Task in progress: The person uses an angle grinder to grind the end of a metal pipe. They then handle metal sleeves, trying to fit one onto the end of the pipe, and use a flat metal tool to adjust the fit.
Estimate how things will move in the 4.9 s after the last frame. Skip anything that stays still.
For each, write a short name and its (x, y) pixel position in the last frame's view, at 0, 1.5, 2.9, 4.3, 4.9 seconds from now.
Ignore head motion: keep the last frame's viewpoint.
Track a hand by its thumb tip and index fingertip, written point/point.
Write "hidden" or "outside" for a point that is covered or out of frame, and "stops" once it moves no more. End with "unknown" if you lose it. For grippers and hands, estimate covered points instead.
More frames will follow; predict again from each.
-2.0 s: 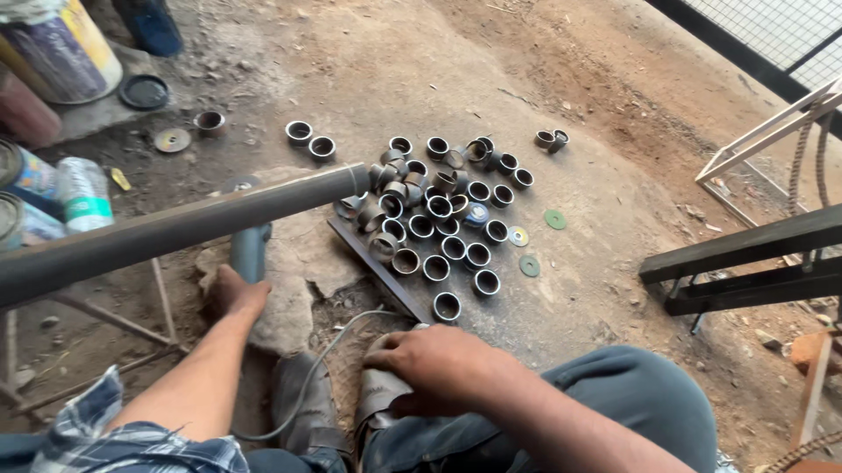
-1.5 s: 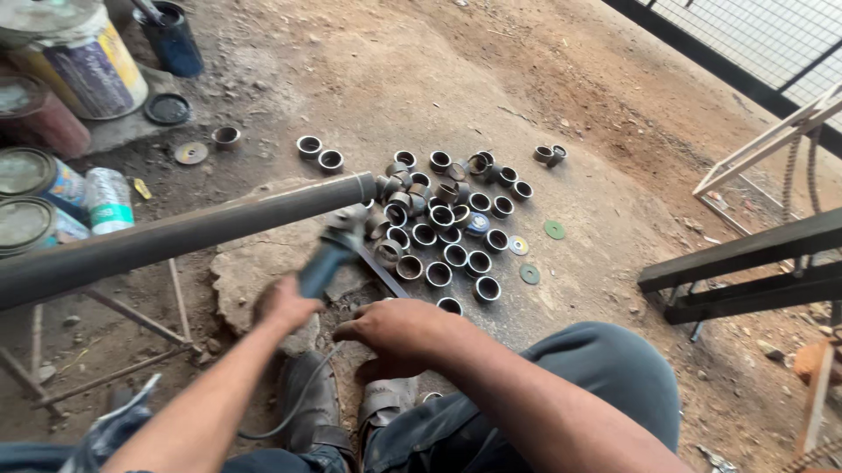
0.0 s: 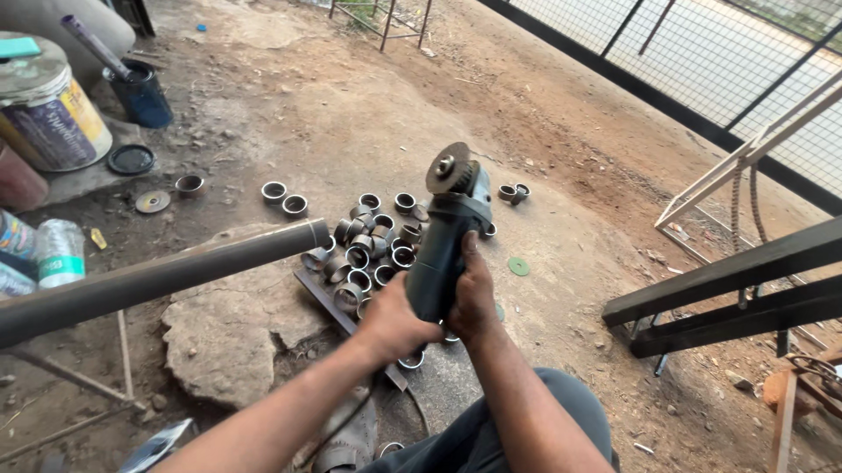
angle grinder: (446, 234) (383, 253) (368, 259) stops
long metal pipe: (166, 276) (68, 311) (79, 312) stops
left hand: (442, 334)/(422, 287) (108, 303)/(133, 265) (124, 303)/(134, 281) stops
right hand: (476, 235)/(434, 234) (363, 262)/(375, 254) (350, 273)/(365, 265) stops

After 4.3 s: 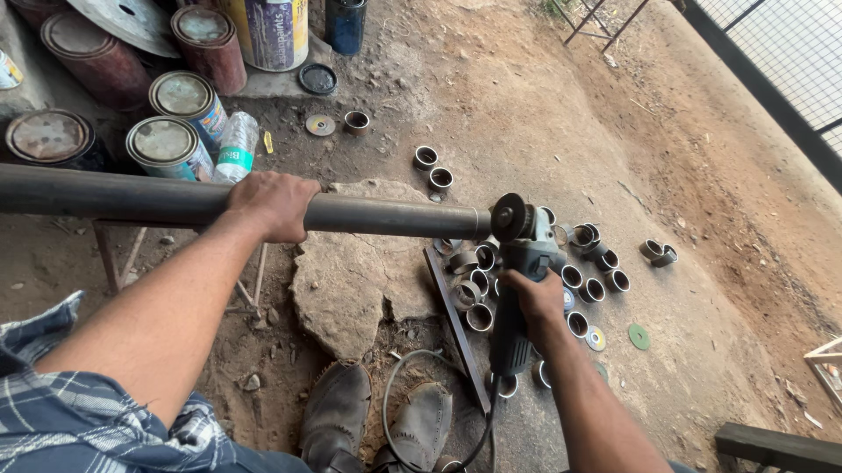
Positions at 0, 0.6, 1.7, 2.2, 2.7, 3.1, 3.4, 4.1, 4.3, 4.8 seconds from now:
angle grinder: (524, 269) (519, 270) (521, 271) (615, 227) (520, 273) (522, 273) stops
left hand: (290, 222)/(303, 204) (291, 222)/(301, 206) (292, 219)/(304, 204) (292, 217)/(305, 201) (298, 221)/(308, 203) (300, 219)/(308, 202) (296, 217)/(305, 205) (295, 218)/(307, 209) (299, 228)/(307, 209) (302, 235)/(313, 206)
right hand: (503, 276)/(511, 274) (497, 279)/(510, 276) (500, 280)/(507, 274) (593, 234)/(594, 223) (502, 282)/(508, 282) (501, 280)/(509, 280) (499, 282)/(512, 282) (508, 284)/(519, 281) stops

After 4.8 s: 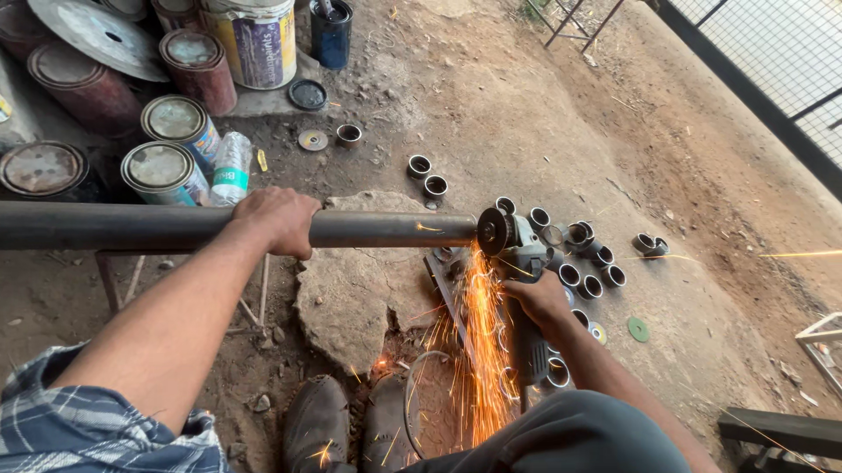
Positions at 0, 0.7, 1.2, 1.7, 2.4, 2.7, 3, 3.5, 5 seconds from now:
left hand: (300, 251)/(309, 221) (301, 255)/(307, 224) (297, 248)/(307, 223) (299, 229)/(312, 217) (302, 232)/(312, 217) (302, 236)/(313, 217) (302, 234)/(311, 216) (302, 232)/(311, 216) (314, 224)/(320, 210)

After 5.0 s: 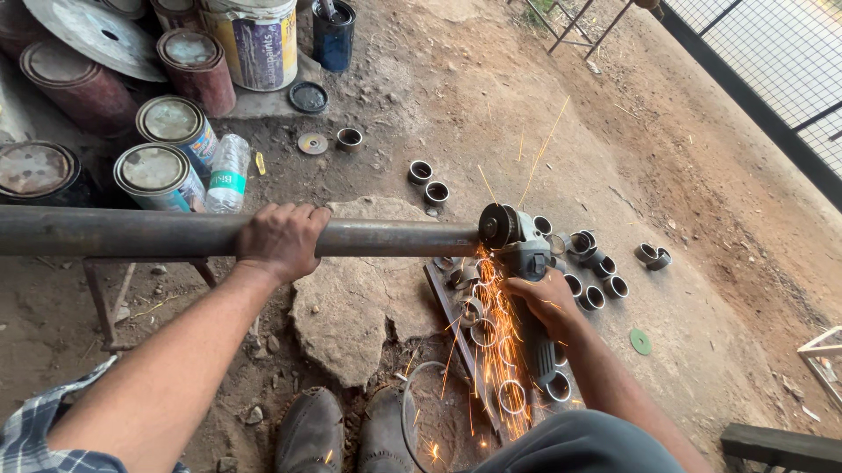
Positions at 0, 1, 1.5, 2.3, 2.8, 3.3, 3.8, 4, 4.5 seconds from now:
left hand: (312, 232)/(318, 219) (311, 242)/(316, 218) (310, 238)/(315, 219) (310, 237)/(315, 218) (301, 251)/(310, 227) (310, 248)/(318, 221) stops

